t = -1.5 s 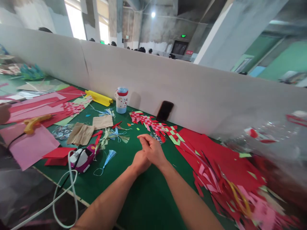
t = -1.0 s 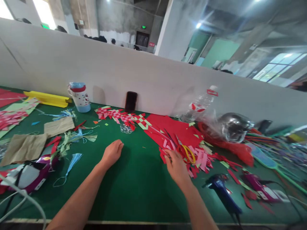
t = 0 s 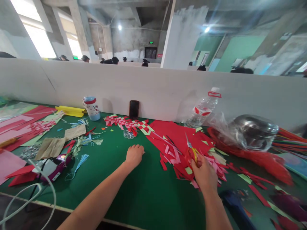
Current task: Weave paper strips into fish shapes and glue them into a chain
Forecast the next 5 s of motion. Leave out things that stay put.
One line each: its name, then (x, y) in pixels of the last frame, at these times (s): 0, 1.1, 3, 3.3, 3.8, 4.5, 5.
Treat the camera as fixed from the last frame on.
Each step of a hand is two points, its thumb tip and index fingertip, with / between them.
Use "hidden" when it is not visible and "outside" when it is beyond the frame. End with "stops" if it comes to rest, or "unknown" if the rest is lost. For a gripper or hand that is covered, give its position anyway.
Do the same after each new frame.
yellow-handled scissors: (192, 151) (190, 148) hidden hidden (169, 159) (167, 162) (175, 168)
clear dish of googly eyes: (130, 133) (132, 142) (128, 144) (123, 143) (124, 143) (115, 139) (110, 135)
red, pink and green woven fish chain: (127, 124) (127, 124) (125, 126) (123, 125) (121, 123) (122, 125) (122, 125)
left hand: (144, 153)/(143, 151) (126, 145)/(128, 147) (123, 148)/(123, 149) (118, 148)/(119, 150) (117, 148)/(119, 149) (108, 145)/(110, 145) (108, 139)/(108, 133)
right hand: (193, 160)/(196, 155) (188, 157)/(202, 149) (125, 130)/(126, 126) (123, 129)/(124, 125) (121, 126)/(122, 122) (166, 154)/(167, 149) (182, 182)/(181, 173)

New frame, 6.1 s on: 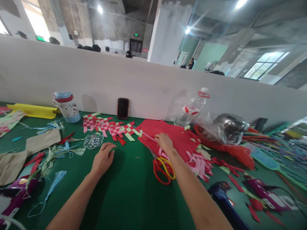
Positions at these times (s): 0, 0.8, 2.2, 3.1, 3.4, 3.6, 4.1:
purple and green woven fish: hidden (170, 121) (142, 147) (141, 154) stops
left hand: (112, 150)/(115, 147) (113, 149)/(116, 148) (141, 144)/(141, 149) (136, 151)/(135, 158) stops
right hand: (154, 138)/(155, 135) (170, 117)/(171, 117) (152, 138)/(149, 138) (146, 145)/(142, 146) (142, 154)/(142, 156) (143, 155)/(144, 158) (143, 157)/(143, 155)

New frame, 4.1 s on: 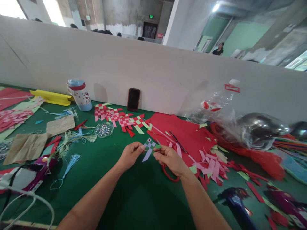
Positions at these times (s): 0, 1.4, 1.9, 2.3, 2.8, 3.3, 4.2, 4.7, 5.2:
purple and green woven fish: (150, 148) (184, 123) stops
red paper sheet: (182, 133) (182, 133) (182, 133) (182, 133) (182, 133) (186, 140) (172, 147) (148, 196) (132, 182)
dark slim pen: (177, 141) (177, 141) (177, 141) (168, 136) stops
left hand: (146, 145)/(144, 152) (136, 142)/(136, 139) (136, 142)/(136, 138) (136, 142)/(136, 138) (136, 142)/(132, 146) (138, 143)/(128, 151) (142, 151)/(147, 138) (127, 186)/(139, 177) (112, 190)/(128, 176)
right hand: (153, 153)/(153, 151) (184, 121)/(184, 119) (176, 143)/(177, 139) (168, 140)/(170, 139) (180, 135)/(182, 131) (197, 139)/(201, 136) (197, 146)/(196, 144) (171, 172)/(169, 168) (207, 162)/(202, 174)

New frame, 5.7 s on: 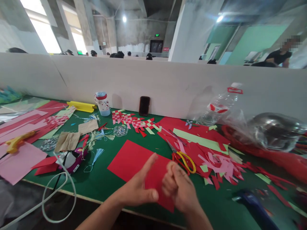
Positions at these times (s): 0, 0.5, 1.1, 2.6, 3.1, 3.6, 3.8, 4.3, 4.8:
wide light green paper strip: (200, 141) (200, 141) (200, 141) (207, 126) (256, 127) (199, 142) (180, 159) (176, 150) (153, 150)
right hand: (176, 163)/(172, 176) (169, 178)/(165, 181) (209, 175)/(211, 166) (215, 120)/(214, 119) (239, 126)/(235, 128) (192, 136)/(191, 138) (178, 145)/(175, 143) (189, 162)/(187, 163) (206, 172)/(212, 153)

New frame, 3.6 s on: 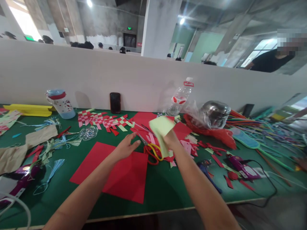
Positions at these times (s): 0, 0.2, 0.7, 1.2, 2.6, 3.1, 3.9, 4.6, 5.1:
wide light green paper strip: (161, 131) (146, 150) (142, 142) (117, 148) (142, 172) stops
dark slim pen: (147, 130) (147, 130) (147, 130) (147, 130) (147, 130) (148, 130) (149, 131) (151, 124) (146, 123)
left hand: (138, 141)/(138, 135) (146, 134)/(145, 137) (133, 126)/(131, 129) (115, 145)/(116, 140) (149, 149)/(152, 141) (147, 131)/(148, 127) (142, 126)/(144, 126) (148, 122)/(148, 117) (151, 150)/(146, 142)
right hand: (157, 126)/(157, 128) (145, 137)/(143, 136) (155, 150)/(155, 152) (171, 155)/(176, 138) (166, 136)/(166, 132) (157, 132)/(158, 129) (147, 129)/(148, 127) (147, 137)/(150, 136) (158, 129)/(160, 129)

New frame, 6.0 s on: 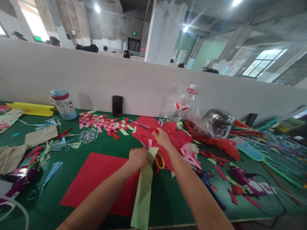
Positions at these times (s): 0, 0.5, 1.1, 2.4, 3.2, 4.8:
yellow-handled scissors: (159, 160) (159, 160) (159, 160) (159, 160) (156, 159) (154, 151)
red-handled scissors: (155, 165) (155, 165) (155, 165) (155, 165) (155, 165) (144, 152)
wide light green paper strip: (145, 188) (130, 183) (123, 185) (122, 182) stops
left hand: (147, 158)/(144, 153) (140, 154)/(141, 152) (138, 156)/(140, 152) (150, 162)/(149, 155) (151, 157)/(149, 153) (148, 140)/(145, 141)
right hand: (151, 135)/(153, 132) (138, 131)/(139, 128) (140, 130)/(142, 128) (143, 135)/(145, 132) (177, 154)/(179, 145) (186, 145)/(187, 144)

